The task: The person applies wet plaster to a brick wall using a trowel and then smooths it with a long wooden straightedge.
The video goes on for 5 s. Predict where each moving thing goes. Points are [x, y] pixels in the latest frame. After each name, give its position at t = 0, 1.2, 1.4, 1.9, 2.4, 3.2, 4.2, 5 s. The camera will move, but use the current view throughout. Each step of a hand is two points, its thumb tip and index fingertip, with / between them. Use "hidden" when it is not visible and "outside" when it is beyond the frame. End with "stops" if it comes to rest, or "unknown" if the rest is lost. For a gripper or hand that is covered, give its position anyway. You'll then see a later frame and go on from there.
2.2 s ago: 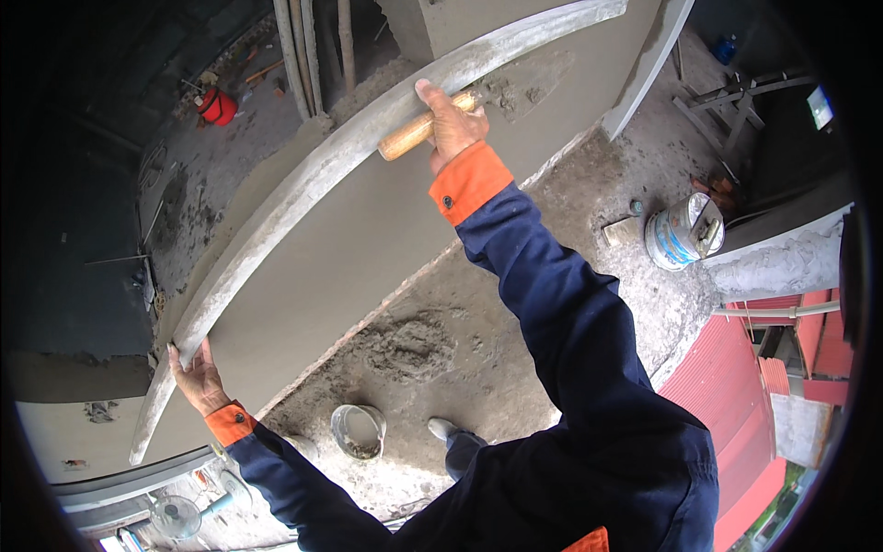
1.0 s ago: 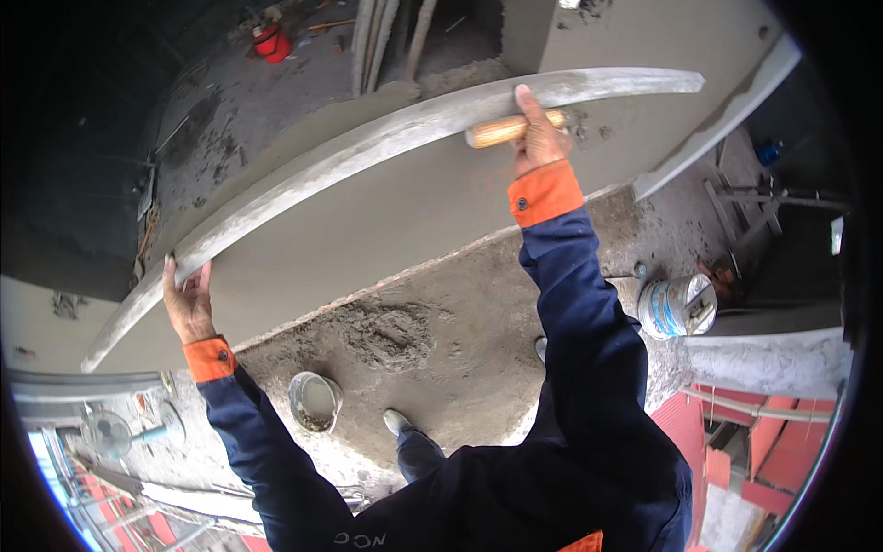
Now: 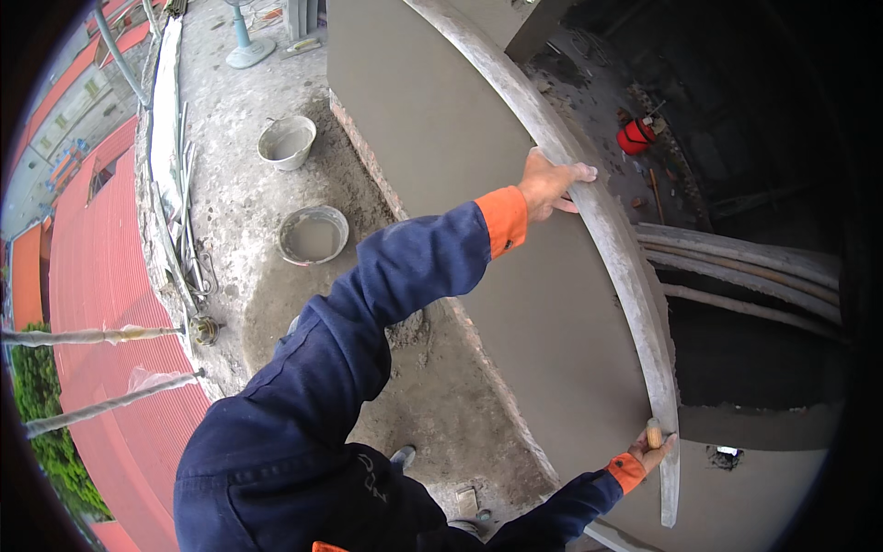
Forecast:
long straightedge: [607, 228] [605, 229] [608, 235] [641, 329] [650, 354] [646, 352] [618, 326] [621, 330]
pointed trowel with wooden handle: [654, 435] [651, 434] [650, 436] [647, 451] [647, 447] [646, 445] [638, 522] [641, 514]
left hand: [593, 176]/[555, 160] [596, 173]/[559, 164] [592, 171]/[551, 167] [575, 150]/[534, 141] [601, 224]/[571, 201] [597, 218]/[571, 193] [585, 223]/[545, 173] [593, 220]/[554, 172]
right hand: [677, 435]/[667, 428] [676, 434]/[667, 429] [675, 434]/[667, 426] [666, 426]/[655, 431] [668, 425]/[654, 423] [665, 423]/[646, 424] [616, 529]/[625, 532] [623, 522]/[635, 522]

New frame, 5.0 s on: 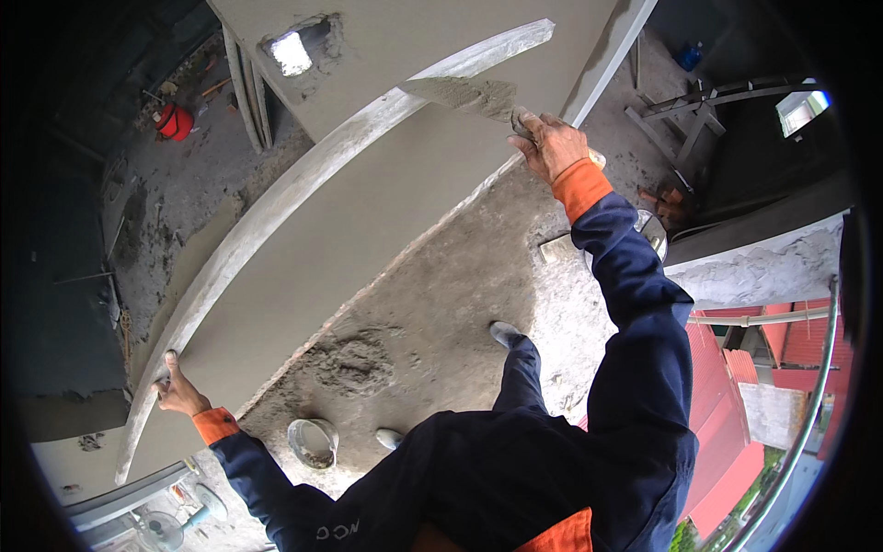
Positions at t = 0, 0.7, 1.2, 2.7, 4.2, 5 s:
long straightedge: [269, 210] [268, 214] [255, 231] [149, 383] [141, 383] [146, 390]
pointed trowel with wooden handle: [504, 108] [536, 95] [499, 122] [157, 432] [144, 444] [151, 432]
left hand: [169, 351]/[163, 377] [171, 351]/[161, 377] [172, 351]/[165, 378] [173, 359]/[154, 376] [192, 339]/[155, 370] [177, 366]/[150, 389]
right hand: [516, 139]/[521, 112] [541, 129]/[552, 108] [509, 162]/[518, 135] [173, 446]/[158, 423] [157, 454]/[145, 437] [174, 451]/[158, 427]

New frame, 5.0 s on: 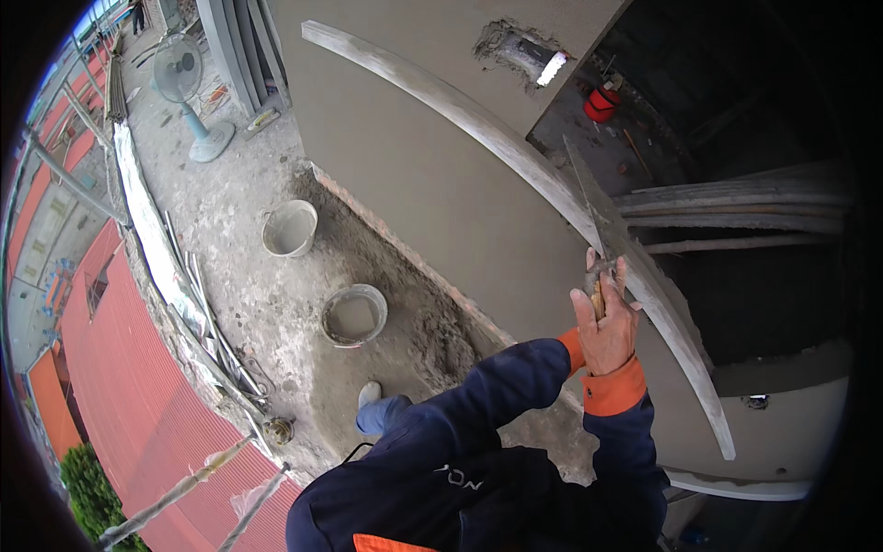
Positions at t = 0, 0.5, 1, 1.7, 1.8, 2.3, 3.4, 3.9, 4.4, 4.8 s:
long straightedge: [579, 210] [600, 246] [508, 319] [447, 354] [454, 356] [645, 402] [740, 459] [729, 468] [645, 474] [645, 474]
pointed trowel with wooden handle: [599, 255] [687, 462] [660, 495] [554, 456] [550, 454] [583, 522] hidden hidden hidden hidden
left hand: [638, 302]/[620, 254] [654, 283]/[608, 255] [559, 347]/[529, 336] [504, 390]/[475, 375] [519, 395]/[488, 378] [702, 487]/[715, 463] [713, 489]/[724, 473] [706, 502]/[717, 480] [627, 480]/[622, 476] [475, 516]/[459, 509]
right hand: [585, 296]/[608, 274] [671, 456]/[668, 451] [637, 490]/[643, 492] [538, 474]/[542, 476] [531, 474]/[538, 472] [565, 524]/[562, 526] [632, 537]/[628, 539] [624, 533]/[622, 534] [605, 507]/[606, 506] [580, 496]/[586, 493]

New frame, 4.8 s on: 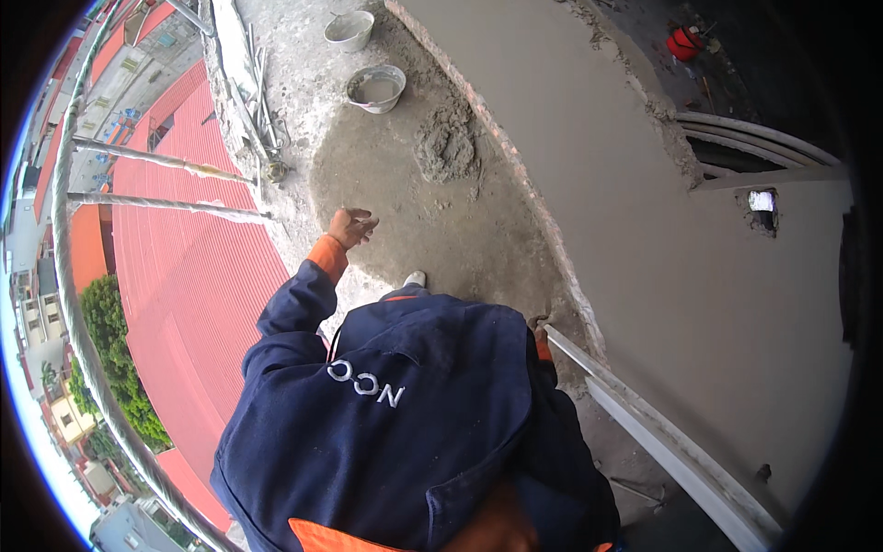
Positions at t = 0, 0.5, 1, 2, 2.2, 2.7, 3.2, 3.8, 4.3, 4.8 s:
pointed trowel with wooden handle: hidden [528, 298] [507, 319] [490, 433] [514, 363] [471, 214] [460, 180] [452, 171] [464, 175] [471, 177]
rectangular plastering float: [501, 446] [501, 446] [501, 446] [507, 426] [510, 332] [397, 202] [404, 158] [408, 164] [408, 186] [426, 180]
left hand: [377, 220]/[370, 216] [383, 193]/[376, 194] [411, 180]/[405, 177] [493, 358]/[490, 353] [495, 348]/[489, 342] [405, 203]/[392, 206] [400, 158]/[392, 168] [405, 166]/[408, 174] [402, 187]/[402, 199] [424, 179]/[421, 191]
right hand: [519, 324]/[529, 331] [512, 298]/[517, 307] [474, 331]/[483, 334] [495, 426]/[493, 432] [485, 354]/[490, 354] [448, 229]/[457, 236] [450, 188]/[458, 194] [447, 173]/[455, 168] [464, 181]/[474, 188] [460, 184]/[472, 189]

